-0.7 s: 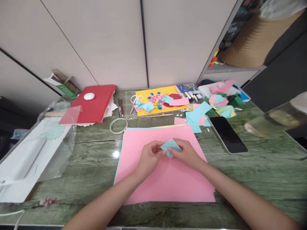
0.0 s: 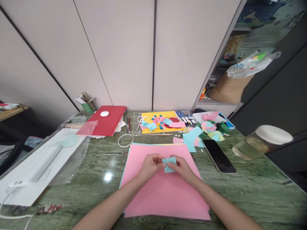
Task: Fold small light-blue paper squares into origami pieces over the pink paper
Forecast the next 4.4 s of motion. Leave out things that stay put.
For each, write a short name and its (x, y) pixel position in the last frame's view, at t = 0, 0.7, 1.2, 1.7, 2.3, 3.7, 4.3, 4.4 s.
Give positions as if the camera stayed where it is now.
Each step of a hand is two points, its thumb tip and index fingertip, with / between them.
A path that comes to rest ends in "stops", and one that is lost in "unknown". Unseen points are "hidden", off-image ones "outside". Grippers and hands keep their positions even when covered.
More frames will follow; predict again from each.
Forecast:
left hand: (169, 165)/(166, 162) (168, 163)/(166, 167) (168, 161)/(166, 166) (169, 164)/(165, 164) (168, 162)/(167, 160) (169, 166)/(167, 164) (169, 168)/(169, 167) (169, 169)/(169, 168)
right hand: (168, 163)/(172, 167) (168, 162)/(173, 168) (168, 163)/(173, 168) (168, 162)/(171, 167) (168, 163)/(167, 165) (169, 162)/(168, 163) (172, 158)/(176, 164) (173, 157)/(176, 163)

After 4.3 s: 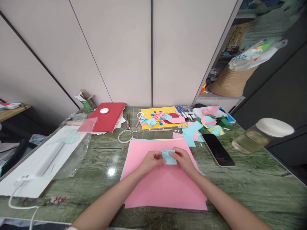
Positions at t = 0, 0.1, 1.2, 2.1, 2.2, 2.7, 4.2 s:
light-blue folded origami piece: (169, 157) (170, 158) (149, 121) stops
short light-blue paper strip: (189, 141) (189, 141) (189, 141) (189, 141) (189, 141) (189, 138) (172, 131)
left hand: (167, 162)/(168, 161) (167, 162)/(168, 161) (153, 119)/(153, 118) outside (129, 229)/outside (166, 154)/(163, 139) (167, 154)/(166, 142)
right hand: (171, 152)/(175, 158) (171, 151)/(174, 157) (178, 143)/(173, 148) (171, 150)/(170, 151) (172, 150)/(170, 151) (188, 143)/(187, 138) (189, 142)/(185, 139)

